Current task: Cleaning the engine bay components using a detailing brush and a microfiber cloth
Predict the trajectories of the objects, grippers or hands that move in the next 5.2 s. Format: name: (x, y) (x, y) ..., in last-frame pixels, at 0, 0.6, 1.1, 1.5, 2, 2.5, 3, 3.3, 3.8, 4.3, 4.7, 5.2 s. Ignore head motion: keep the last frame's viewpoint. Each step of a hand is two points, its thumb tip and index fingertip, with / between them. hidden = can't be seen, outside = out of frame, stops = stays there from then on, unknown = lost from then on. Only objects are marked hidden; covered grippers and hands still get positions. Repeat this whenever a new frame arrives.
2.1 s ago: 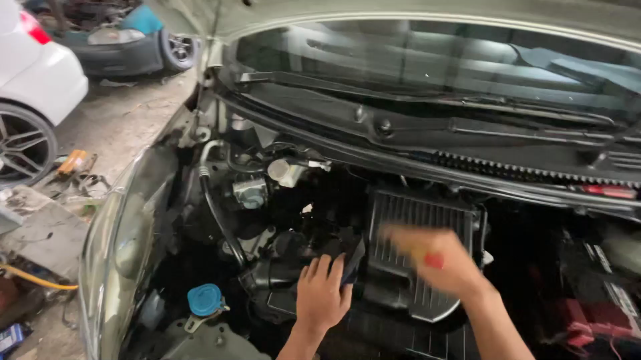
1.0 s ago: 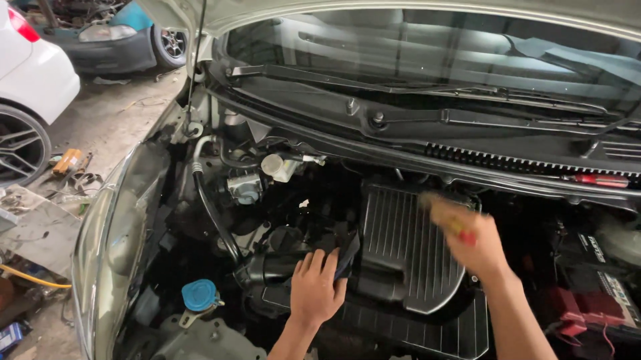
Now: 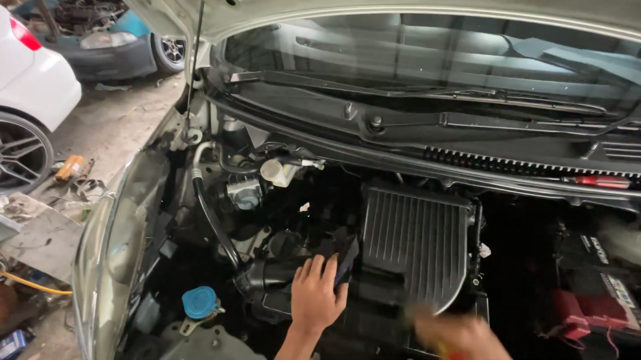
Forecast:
yellow brush with red tip: (439, 340) (478, 304) (453, 270) (520, 299) (482, 278) (485, 280) (488, 281) (488, 279) (491, 280) (491, 279) (494, 279) (496, 281)
dark microfiber cloth: (337, 254) (339, 251) (340, 248) (393, 186) (409, 192) (405, 188) (402, 191) (399, 221) (402, 197) (419, 196) (446, 191) (471, 201)
left hand: (339, 276)/(336, 257) (341, 274)/(338, 254) (338, 269)/(334, 248) (390, 205)/(383, 184) (414, 225)/(411, 189) (405, 211)/(404, 189) (401, 221)/(399, 192) (400, 260)/(391, 231) (401, 233)/(402, 205) (421, 230)/(431, 206) (452, 212)/(455, 187) (470, 224)/(476, 198)
right hand: (426, 344)/(417, 320) (492, 314)/(455, 290) (461, 269)/(439, 243) (496, 285)/(507, 270) (470, 264)/(480, 252) (474, 262)/(484, 252) (475, 264)/(486, 253) (475, 263)/(485, 250) (478, 263)/(488, 251) (478, 263)/(489, 251) (481, 261)/(493, 251) (483, 261)/(495, 251)

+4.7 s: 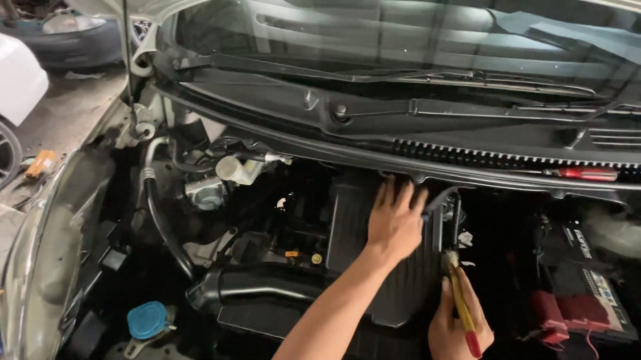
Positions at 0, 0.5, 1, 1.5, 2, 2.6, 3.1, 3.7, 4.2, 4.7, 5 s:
yellow brush with red tip: (461, 301) (463, 305) (469, 306) (479, 315) (482, 319) stops
dark microfiber cloth: (416, 195) (443, 206) (446, 205) (439, 232) (441, 256) (426, 282) (405, 270) (414, 231) (414, 216) (377, 205) (380, 238)
left hand: (421, 218)/(425, 191) (441, 232)/(448, 203) (451, 238)/(455, 208) (438, 259)/(451, 238) (426, 280)/(450, 245) (406, 309)/(430, 281) (398, 313)/(415, 274) (412, 265)/(415, 224) (413, 250)/(410, 212) (395, 232)/(381, 195) (382, 275)/(372, 230)
right hand: (448, 280)/(461, 268) (449, 281)/(463, 269) (456, 280)/(469, 269) (466, 286)/(483, 278) (474, 293)/(490, 285) (473, 295)/(489, 287) (474, 293)/(487, 285) (474, 294)/(489, 286) (469, 292)/(484, 285) stops

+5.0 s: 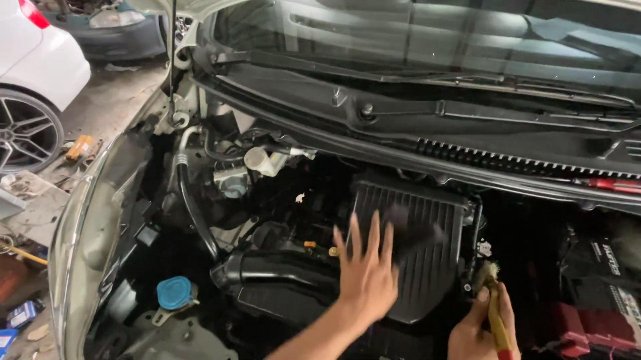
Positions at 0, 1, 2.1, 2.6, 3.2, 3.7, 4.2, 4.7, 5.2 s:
dark microfiber cloth: (398, 233) (370, 196) (374, 249) (342, 269) (365, 284) (413, 273) (453, 217) (455, 207) (439, 287)
left hand: (397, 269)/(391, 224) (367, 223)/(360, 189) (368, 285)/(366, 243) (339, 296)/(338, 274) (361, 317)/(365, 277) (403, 303)/(425, 276) (457, 249)/(466, 233) (480, 238)/(480, 211) (431, 326)/(443, 312)

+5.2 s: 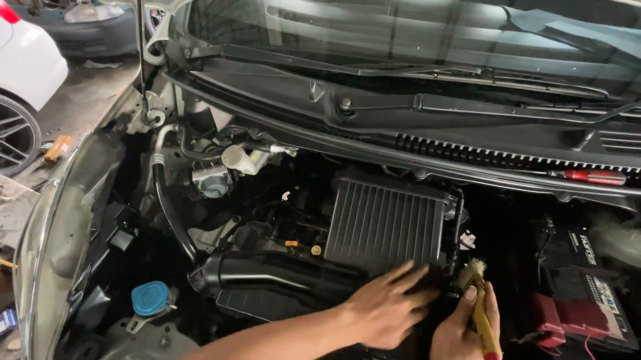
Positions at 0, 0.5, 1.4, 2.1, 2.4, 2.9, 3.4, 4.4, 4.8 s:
yellow brush with red tip: (482, 316) (476, 311) (478, 308) (478, 302) (480, 303) (479, 313) stops
dark microfiber cloth: (422, 286) (362, 295) (359, 186) (398, 188) (429, 202) (420, 205) (391, 201) (353, 202) (356, 200)
left hand: (414, 327)/(426, 311) (339, 327)/(359, 320) (364, 189)/(357, 172) (418, 206)/(430, 200) (448, 231)/(461, 212) (440, 245)/(449, 211) (400, 243)/(402, 208) (370, 240)/(357, 206) (373, 234)/(361, 201)

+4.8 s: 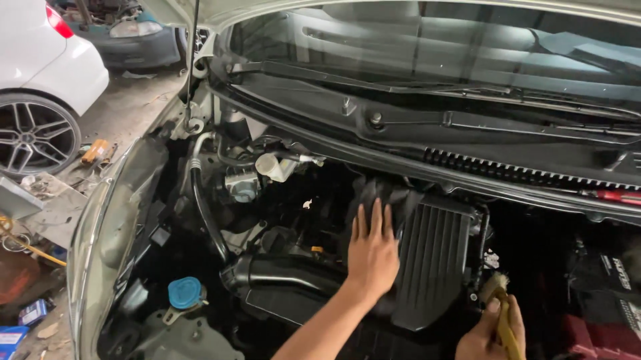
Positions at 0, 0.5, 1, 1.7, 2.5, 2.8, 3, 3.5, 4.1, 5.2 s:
yellow brush with red tip: (504, 324) (501, 325) (501, 327) (493, 316) (478, 309) (477, 308) (480, 315) (500, 328) (365, 295) (236, 258)
dark microfiber cloth: (383, 206) (380, 214) (376, 232) (365, 223) (360, 213) (352, 242) (368, 230) (385, 276) (244, 253) (202, 224)
left hand: (398, 239)/(388, 207) (392, 255)/(385, 221) (388, 276)/(382, 240) (380, 250)/(363, 218) (373, 233)/(356, 205) (363, 286)/(364, 253) (389, 270)/(390, 235) (402, 315)/(416, 280) (225, 249)/(248, 229) (178, 209)/(195, 203)
right hand: (496, 299)/(510, 298) (494, 301)/(508, 298) (492, 301)/(508, 298) (481, 295)/(493, 290) (469, 288)/(483, 283) (466, 291)/(480, 282) (469, 297)/(482, 288) (485, 303)/(497, 296) (373, 311)/(365, 291) (243, 271)/(234, 249)

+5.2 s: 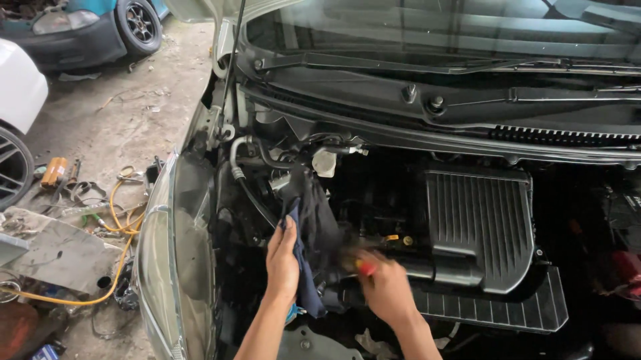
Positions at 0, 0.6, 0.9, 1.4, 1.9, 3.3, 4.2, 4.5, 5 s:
yellow brush with red tip: (355, 262) (335, 270) (339, 296) (412, 305) (482, 294) (376, 297) (395, 288) (425, 288) (375, 290)
dark microfiber cloth: (312, 235) (290, 223) (292, 221) (312, 225) (320, 233) (300, 233) (310, 236) (290, 236) (295, 243)
left hand: (290, 226)/(293, 215) (265, 216)/(268, 207) (264, 214)/(276, 204) (288, 219)/(292, 209) (301, 231)/(300, 221) (278, 230)/(279, 223) (288, 233)/(293, 224) (268, 235)/(269, 228) (274, 238)/(278, 228)
right hand: (365, 272)/(351, 253) (329, 275)/(324, 263) (333, 306)/(326, 286) (406, 299)/(405, 279) (475, 285)/(485, 266) (367, 282)/(370, 268) (391, 275)/(386, 285) (409, 265)/(400, 286) (364, 275)/(359, 283)

